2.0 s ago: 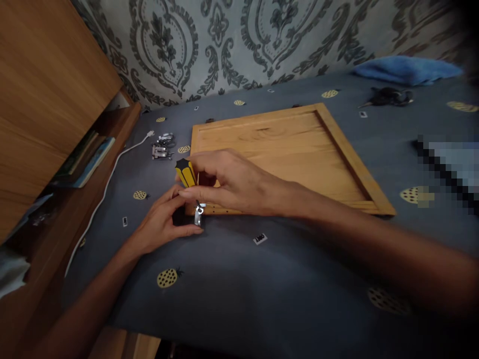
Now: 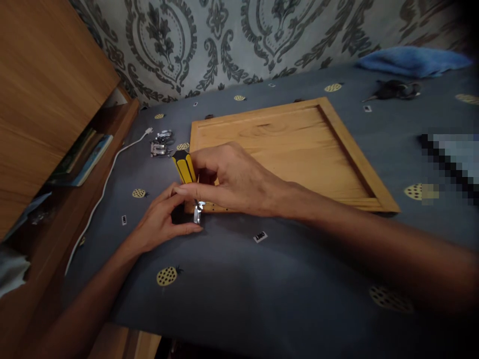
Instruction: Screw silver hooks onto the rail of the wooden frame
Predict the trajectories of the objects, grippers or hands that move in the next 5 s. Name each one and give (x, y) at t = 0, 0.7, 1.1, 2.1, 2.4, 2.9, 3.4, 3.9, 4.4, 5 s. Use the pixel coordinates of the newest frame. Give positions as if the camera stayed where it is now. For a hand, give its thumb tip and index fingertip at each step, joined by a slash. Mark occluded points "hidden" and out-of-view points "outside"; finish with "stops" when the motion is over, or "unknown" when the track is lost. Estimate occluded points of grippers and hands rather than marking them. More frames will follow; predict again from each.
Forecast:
yellow and black screwdriver: (189, 176) (188, 174) (188, 182) (179, 181) (170, 169) (175, 170) (179, 179) (187, 185) (183, 180) (180, 174)
right hand: (173, 188)/(194, 190) (171, 185)/(202, 187) (167, 196)/(195, 187) (170, 193)/(189, 191) (154, 178)/(183, 171) (168, 181)/(185, 181) (161, 186)/(186, 179) (181, 196)/(197, 200) (176, 187)/(180, 188) (161, 183)/(181, 177)

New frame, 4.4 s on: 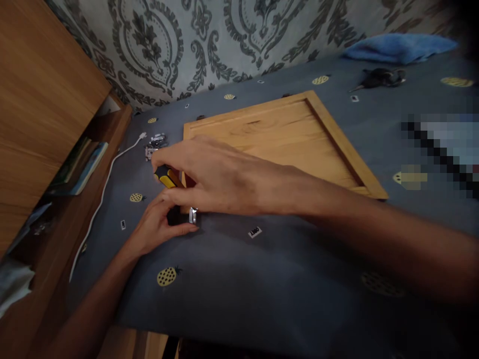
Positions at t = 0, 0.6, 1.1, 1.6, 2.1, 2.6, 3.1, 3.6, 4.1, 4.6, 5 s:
left hand: (197, 226)/(191, 204) (196, 224)/(190, 202) (197, 224)/(190, 202) (198, 225)/(192, 200) (198, 225)/(193, 200) (156, 191)/(155, 154) (171, 187)/(168, 162) (174, 144)/(176, 177) (186, 151)/(186, 176) (183, 162)/(192, 177) (167, 126)/(178, 144)
right hand: (166, 190)/(170, 191) (152, 187)/(171, 179) (156, 190)/(182, 185) (160, 196)/(184, 194) (156, 193)/(174, 191) (153, 197)/(183, 198) (205, 213)/(198, 210) (209, 215)/(196, 207) stops

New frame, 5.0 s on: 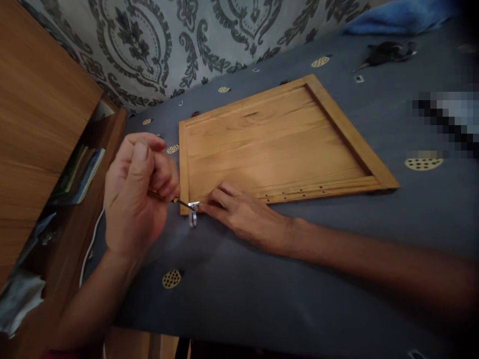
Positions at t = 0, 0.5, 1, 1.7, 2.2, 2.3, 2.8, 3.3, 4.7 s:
yellow and black screwdriver: (165, 192) (163, 190) (164, 189) (165, 193) (162, 199) (161, 203) (164, 201) stops
left hand: (151, 131)/(165, 150) (141, 125)/(158, 146) (142, 126)/(159, 143) (130, 134)/(176, 167) (114, 145)/(170, 201) (113, 172)/(169, 222) (139, 166)/(166, 203) (138, 167)/(174, 208) (133, 138)/(157, 180)

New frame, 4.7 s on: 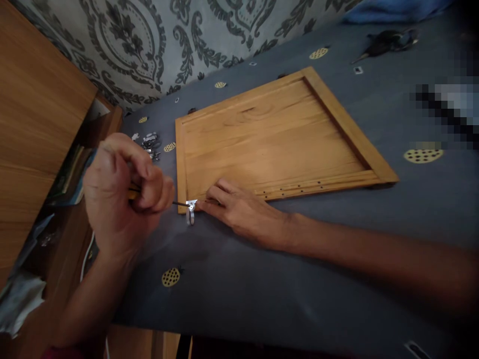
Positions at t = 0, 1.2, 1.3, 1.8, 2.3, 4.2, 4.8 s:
left hand: (116, 135)/(147, 179) (154, 139)/(157, 153) (144, 138)/(151, 153) (161, 194)/(160, 183) (166, 188)/(158, 179) (163, 200)/(152, 188) (166, 197)/(160, 187)

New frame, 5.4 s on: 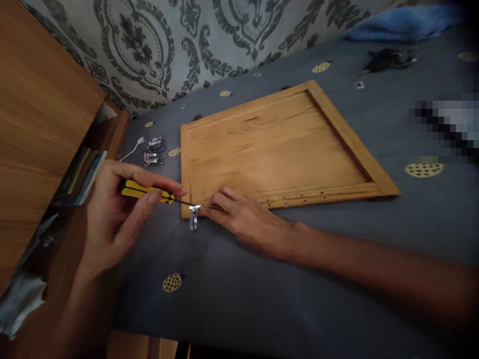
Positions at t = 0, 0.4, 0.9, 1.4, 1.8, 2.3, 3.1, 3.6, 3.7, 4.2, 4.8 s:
yellow and black screwdriver: (160, 195) (157, 198) (162, 201) (164, 202) (148, 192) (162, 195) hidden hidden hidden (226, 157) (226, 157)
left hand: (160, 190)/(151, 184) (161, 192)/(154, 187) (167, 196)/(159, 190) (167, 201)/(168, 195) (148, 184)/(137, 183) (167, 189)/(157, 186) (198, 167)/(205, 171) (214, 159)/(234, 141) (214, 162)/(233, 150) (150, 153)/(159, 154) (148, 173)/(157, 169)

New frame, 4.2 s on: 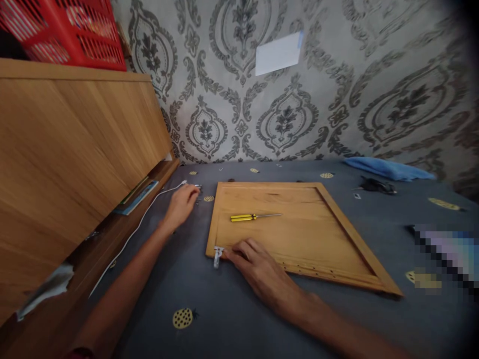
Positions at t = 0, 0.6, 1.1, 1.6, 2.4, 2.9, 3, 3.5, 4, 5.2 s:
silver metal hook: hidden (189, 202) (189, 202) (189, 202) (189, 202) (189, 202) (189, 203) (189, 202) (193, 219) (233, 258)
left hand: (197, 194)/(201, 196) (185, 206)/(191, 206) (177, 201)/(182, 198) (179, 203)/(182, 205) (178, 207)/(180, 210) (179, 209)/(181, 213) (180, 210)/(180, 214) (178, 207)/(179, 210) (189, 211)/(188, 214) (234, 279)/(233, 251)
right hand: (234, 262)/(222, 256) (235, 262)/(222, 255) (235, 261)/(222, 255) (235, 262)/(220, 254) (229, 255)/(220, 253) (188, 209)/(190, 201) (189, 209)/(191, 201) (189, 203)/(191, 196) (198, 225)/(194, 225) (232, 265)/(236, 284)

